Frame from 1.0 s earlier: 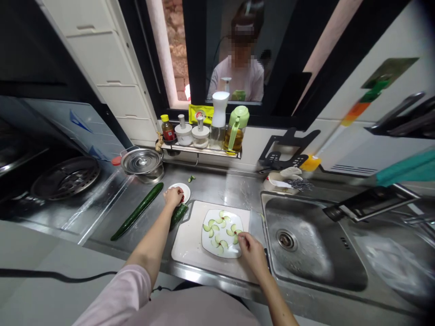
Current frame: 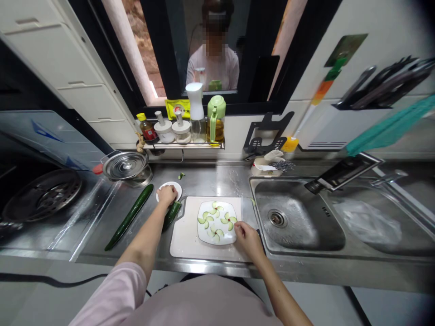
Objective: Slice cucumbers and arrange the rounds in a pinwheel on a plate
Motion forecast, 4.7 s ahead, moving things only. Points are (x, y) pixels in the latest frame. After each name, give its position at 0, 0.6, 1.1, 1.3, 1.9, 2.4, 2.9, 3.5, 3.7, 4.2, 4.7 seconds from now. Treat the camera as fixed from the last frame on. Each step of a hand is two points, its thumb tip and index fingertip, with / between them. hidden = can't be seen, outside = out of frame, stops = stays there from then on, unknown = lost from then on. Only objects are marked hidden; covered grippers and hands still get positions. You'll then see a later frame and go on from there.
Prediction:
small red chili piece: hidden (188, 197) hidden hidden (207, 260) (205, 234) (203, 230) (204, 229) (204, 228) (204, 228) (206, 234)
left hand: (175, 192)/(174, 193) (189, 185)/(188, 186) (212, 204)/(208, 201) (212, 208)/(208, 204) (198, 209)/(196, 207) (197, 217)/(197, 215) (200, 218)/(201, 216) stops
right hand: (236, 226)/(233, 228) (228, 219)/(227, 221) (213, 204)/(213, 204) (214, 206)/(213, 207) (212, 211)/(212, 213) (209, 218)/(208, 220) (207, 218)/(207, 220) (207, 218)/(207, 220) (207, 219)/(207, 219) (208, 219)/(208, 219) (210, 215)/(210, 216)

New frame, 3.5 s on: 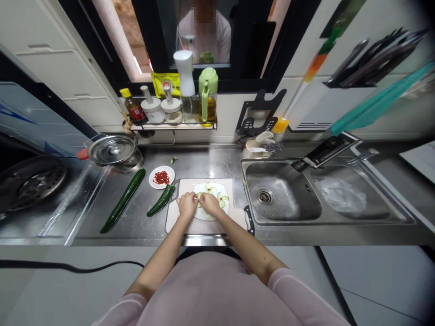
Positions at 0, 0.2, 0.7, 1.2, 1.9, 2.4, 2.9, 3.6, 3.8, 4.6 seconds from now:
white square plate: (212, 201) (212, 201) (212, 201) (212, 201) (212, 201) (210, 202) (211, 201) (213, 205) (213, 207) (218, 212)
left hand: (197, 199)/(197, 198) (197, 199)/(197, 198) (197, 199)/(197, 198) (196, 198)/(196, 197) (192, 214)/(187, 208) (195, 214)/(194, 208) (196, 213)/(193, 208) (194, 223)/(188, 214) (194, 225)/(188, 217) (200, 229)/(195, 220)
right hand: (201, 198)/(201, 199) (201, 199)/(201, 199) (202, 199)/(202, 198) (204, 195)/(204, 196) (229, 217)/(230, 212) (226, 213)/(227, 208) (227, 212)/(231, 207) (236, 220)/(240, 215) (235, 222)/(240, 217) (244, 213)/(237, 212)

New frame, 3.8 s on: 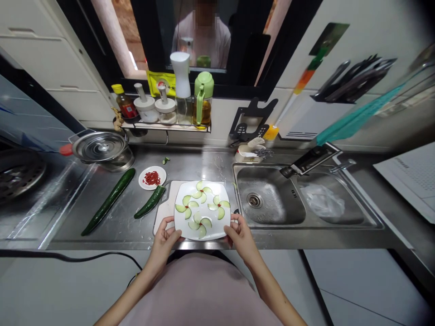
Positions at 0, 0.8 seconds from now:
right hand: (224, 225)/(229, 220) (233, 216)/(226, 215)

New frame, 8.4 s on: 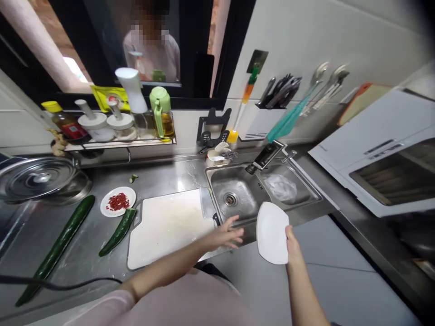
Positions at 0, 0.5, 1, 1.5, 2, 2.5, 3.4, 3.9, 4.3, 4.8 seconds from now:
white square plate: (273, 233) (243, 215) (201, 189) (205, 192) (181, 179) stops
left hand: (243, 231)/(239, 218) (232, 222)/(233, 207) (189, 197)/(188, 188) (193, 198)/(193, 188) (170, 186)/(169, 180) (169, 183)/(169, 177) (167, 184)/(164, 178) (168, 217)/(169, 210) (135, 220)/(132, 213) (130, 221)/(123, 212)
right hand: (285, 225)/(269, 224) (257, 204)/(245, 208) (237, 201)/(239, 202) (220, 183)/(218, 185) unknown

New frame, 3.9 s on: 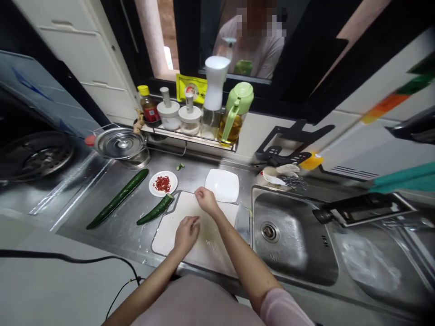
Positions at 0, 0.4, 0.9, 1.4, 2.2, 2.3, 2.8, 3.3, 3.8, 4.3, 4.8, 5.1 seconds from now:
short cut cucumber: (156, 210) (156, 210) (157, 209) (171, 221) (185, 230) stops
cleaver with black handle: (243, 226) (243, 226) (243, 226) (243, 239) (241, 240) (239, 242) (233, 243) (228, 242) (219, 239) (213, 239) stops
left hand: (197, 224)/(200, 217) (168, 212)/(168, 202) (164, 208)/(161, 197) (179, 225)/(181, 212) (194, 239)/(199, 226) (194, 239)/(199, 226) (198, 240)/(202, 226) (202, 235)/(205, 225) stops
right hand: (197, 193)/(194, 194) (173, 181)/(169, 178) (232, 227)/(230, 222) (243, 256)/(248, 249) (240, 261)/(247, 253) (239, 262)/(244, 253) (231, 257)/(233, 255) (232, 255)/(232, 253) (224, 252)/(225, 251) (218, 251)/(218, 250) stops

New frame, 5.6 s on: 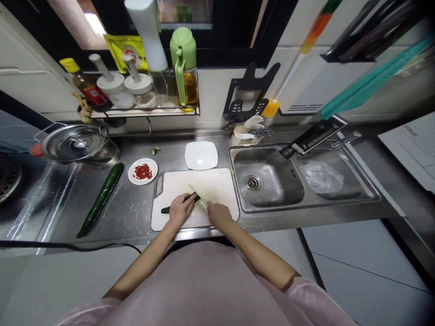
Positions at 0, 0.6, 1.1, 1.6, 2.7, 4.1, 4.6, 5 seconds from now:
cleaver with black handle: (200, 197) (201, 198) (200, 198) (199, 196) (214, 190) (220, 193) (219, 187) (205, 192)
thin cucumber round: hidden hidden hidden hidden (200, 185) (171, 179) stops
left hand: (193, 202)/(195, 194) (192, 201)/(195, 194) (193, 201)/(196, 194) (192, 201)/(196, 194) (196, 184)/(198, 177) (167, 178)/(168, 176) (183, 186)/(183, 184) (193, 200)/(197, 196)
right hand: (209, 209)/(208, 207) (211, 210)/(209, 208) (211, 208)/(208, 207) (210, 207)/(208, 207) (222, 197)/(219, 184) (232, 203)/(231, 193) (226, 198)/(225, 197) (213, 203)/(214, 203)

